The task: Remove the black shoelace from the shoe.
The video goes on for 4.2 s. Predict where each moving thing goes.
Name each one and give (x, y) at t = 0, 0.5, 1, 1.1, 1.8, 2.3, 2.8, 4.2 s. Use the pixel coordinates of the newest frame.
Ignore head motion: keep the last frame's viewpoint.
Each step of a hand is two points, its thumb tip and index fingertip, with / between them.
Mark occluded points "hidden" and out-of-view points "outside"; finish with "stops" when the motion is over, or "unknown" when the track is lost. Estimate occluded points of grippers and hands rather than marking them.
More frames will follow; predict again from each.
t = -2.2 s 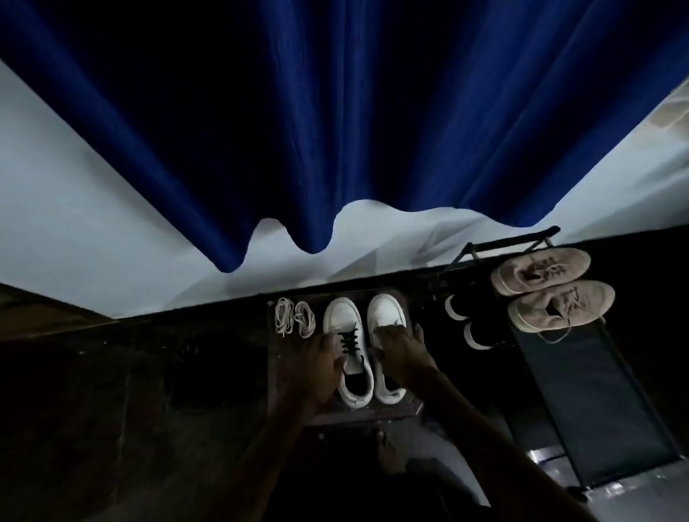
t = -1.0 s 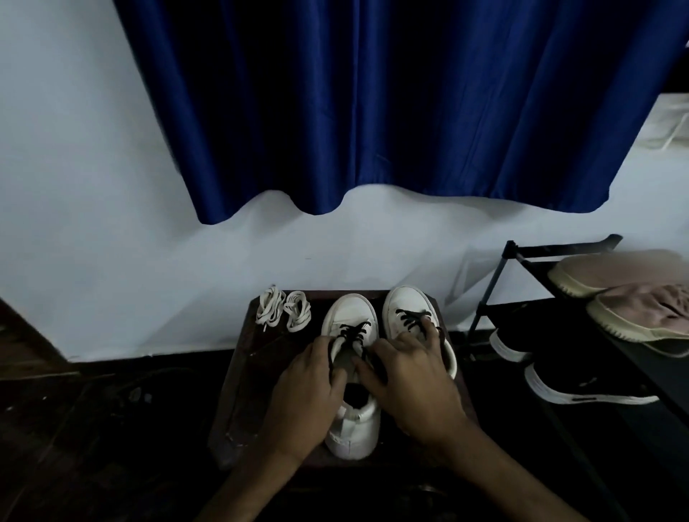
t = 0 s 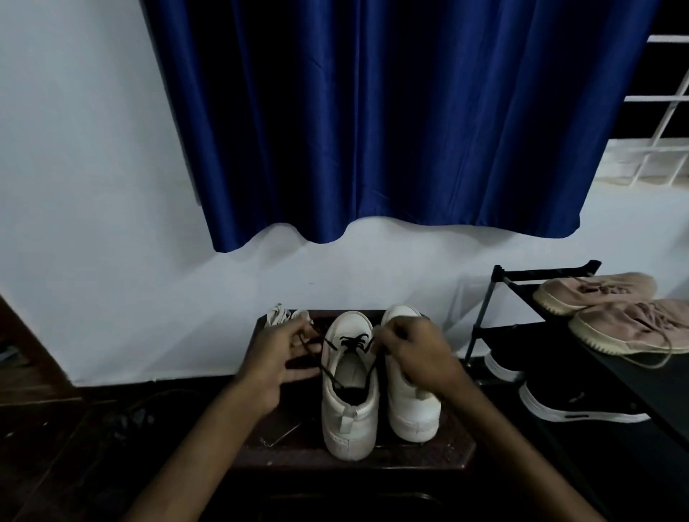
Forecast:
left hand: (309, 315)/(315, 331) (262, 280)/(267, 304) (350, 351)/(330, 311) (347, 357)/(344, 326) (322, 324)/(317, 329) (346, 371)/(349, 359) (325, 331)/(327, 312) (351, 373)/(342, 367)
right hand: (374, 327)/(378, 347) (409, 257)/(398, 274) (350, 348)/(358, 333) (356, 362)/(369, 341) (360, 369)/(378, 383) (361, 367)/(378, 382) (364, 368)/(382, 382) (365, 356)/(367, 348)

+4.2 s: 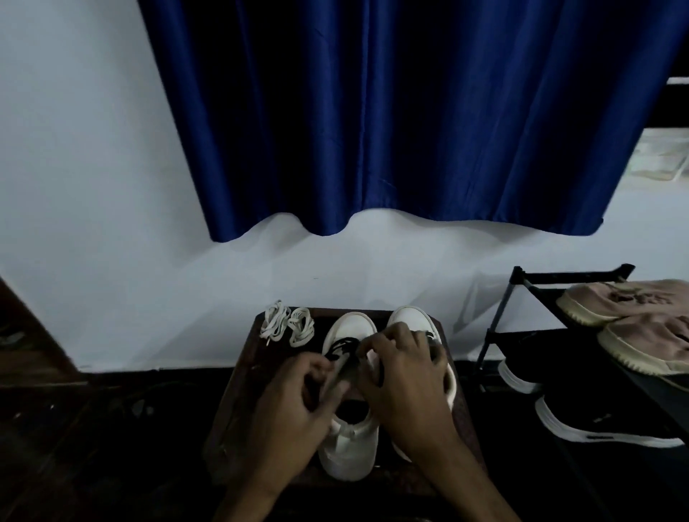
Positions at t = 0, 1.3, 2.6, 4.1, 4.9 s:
white sneaker: (349, 398) (342, 395) (331, 395) (329, 393) (340, 410)
black shoelace: (343, 348) (325, 357) (328, 357) (347, 351) (352, 361)
left hand: (344, 385)/(334, 379) (349, 401)/(342, 388) (344, 400)/(335, 380) (317, 402)/(324, 373) (335, 360)/(339, 362)
right hand: (361, 365)/(364, 355) (356, 351)/(367, 369) (345, 391)/(348, 392) (367, 319)/(355, 311) (372, 362)/(343, 350)

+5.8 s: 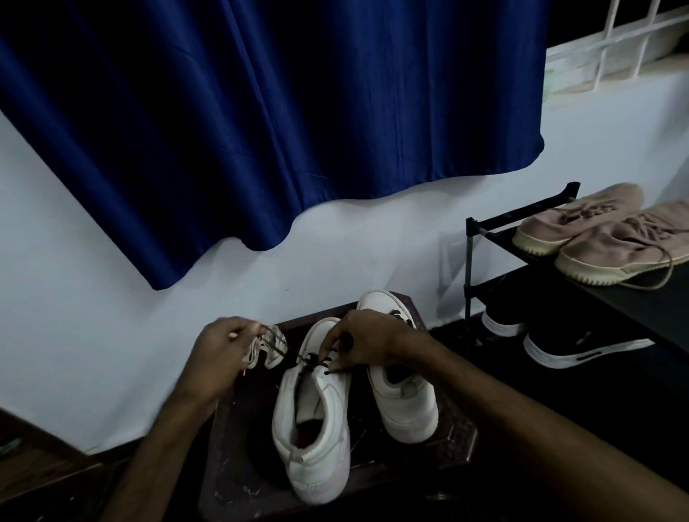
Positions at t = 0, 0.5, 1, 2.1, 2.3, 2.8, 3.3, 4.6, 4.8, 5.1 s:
white sneaker: (313, 412) (314, 412) (313, 409) (313, 411) (315, 409) (321, 411) (316, 412) (324, 401) stops
black shoelace: (299, 356) (319, 363) (312, 360) (302, 362) (310, 359) (311, 361) (297, 374) (301, 375) (305, 373) (279, 382)
left hand: (258, 322)/(270, 331) (313, 361)/(323, 355) (277, 332)/(272, 339) (211, 326)/(206, 337) (252, 365)/(234, 363) (298, 382)/(291, 385) (316, 408)/(301, 409) (369, 445)/(340, 424) (361, 444)/(347, 420) (364, 448)/(348, 424)
right hand: (324, 368)/(317, 356) (321, 368)/(314, 353) (327, 368)/(318, 352) (329, 370)/(320, 353) (332, 367)/(325, 355) (322, 373)/(320, 352) (321, 391)/(322, 384) (323, 359)/(310, 370) (321, 371)/(316, 370) (312, 380)/(311, 383)

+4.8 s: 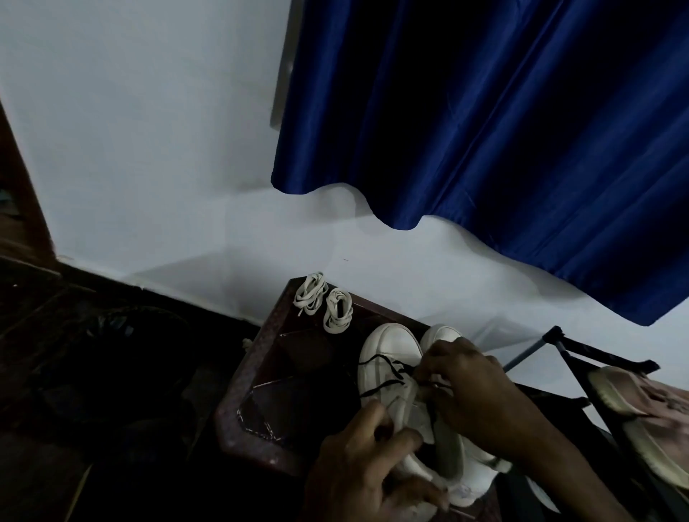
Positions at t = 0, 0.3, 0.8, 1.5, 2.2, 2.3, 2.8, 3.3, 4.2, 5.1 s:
white sneaker: (412, 418) (416, 421) (412, 425) (410, 420) (400, 420) (404, 422) (404, 431) (404, 420) (384, 426) (385, 447)
black shoelace: (392, 370) (407, 375) (391, 371) (399, 369) (415, 303) (394, 309) (418, 372) (389, 359) (379, 361) (379, 369)
left hand: (454, 490)/(425, 448) (461, 499)/(428, 454) (464, 514)/(431, 458) (463, 506)/(432, 455) (403, 444)/(385, 440) (401, 452)/(382, 457) (404, 412)/(397, 398) (393, 403)/(386, 402) (373, 416)/(378, 381) (396, 440)/(399, 389)
right hand: (413, 381)/(404, 374) (448, 400)/(453, 404) (409, 392)/(403, 385) (409, 394)/(406, 388) (489, 161)/(482, 168) (455, 209)/(451, 217) (427, 342)/(426, 340) (398, 373)/(397, 373) (392, 397)/(404, 407) (400, 401)/(397, 400)

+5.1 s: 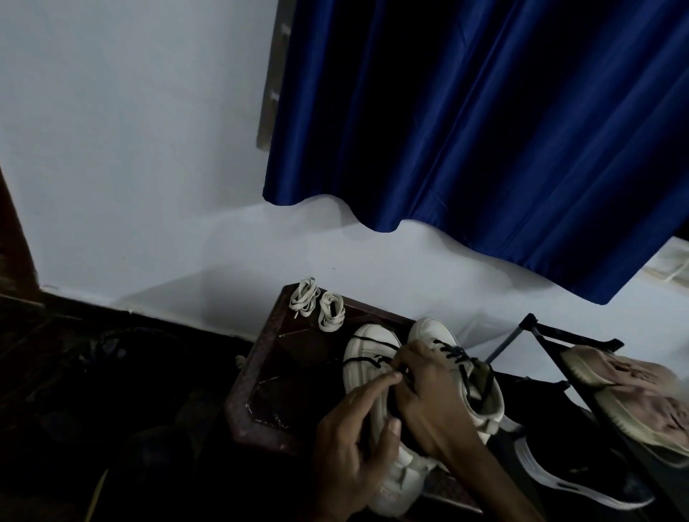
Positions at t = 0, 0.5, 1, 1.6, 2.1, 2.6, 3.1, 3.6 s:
white sneaker: (385, 420) (385, 424) (373, 431) (387, 428) (393, 427) stops
black shoelace: (375, 355) (378, 358) (384, 353) (388, 356) (381, 361) (400, 360) (400, 358) (382, 360)
left hand: (395, 413)/(394, 369) (397, 399)/(394, 376) (396, 405)/(385, 381) (404, 408)/(402, 366) (404, 418)/(409, 391) (405, 421)/(405, 402) (407, 422)/(404, 404) (405, 423)/(406, 397)
right hand: (395, 381)/(392, 382) (401, 363)/(392, 375) (399, 350)/(406, 373) (400, 377)/(396, 384) (395, 366)/(380, 361) (432, 354)/(423, 339) (427, 367)/(431, 374) (398, 374)/(385, 355)

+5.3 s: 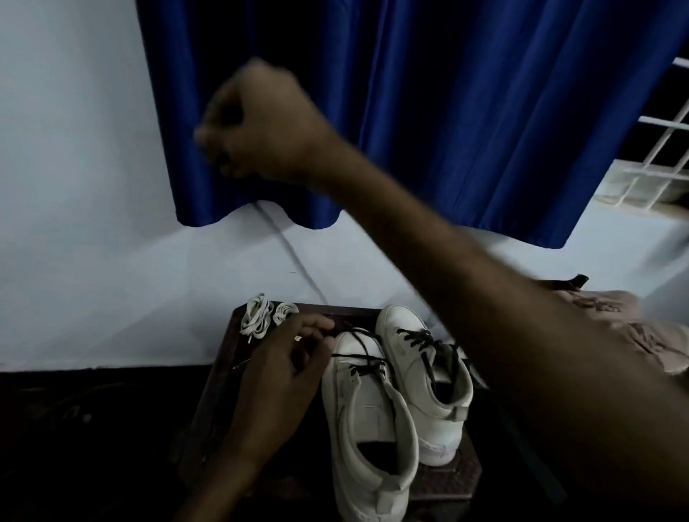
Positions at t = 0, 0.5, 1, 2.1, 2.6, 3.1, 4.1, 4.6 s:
white sneaker: (369, 425) (367, 423) (364, 420) (359, 427) (363, 425) (355, 427) (366, 411) (367, 412)

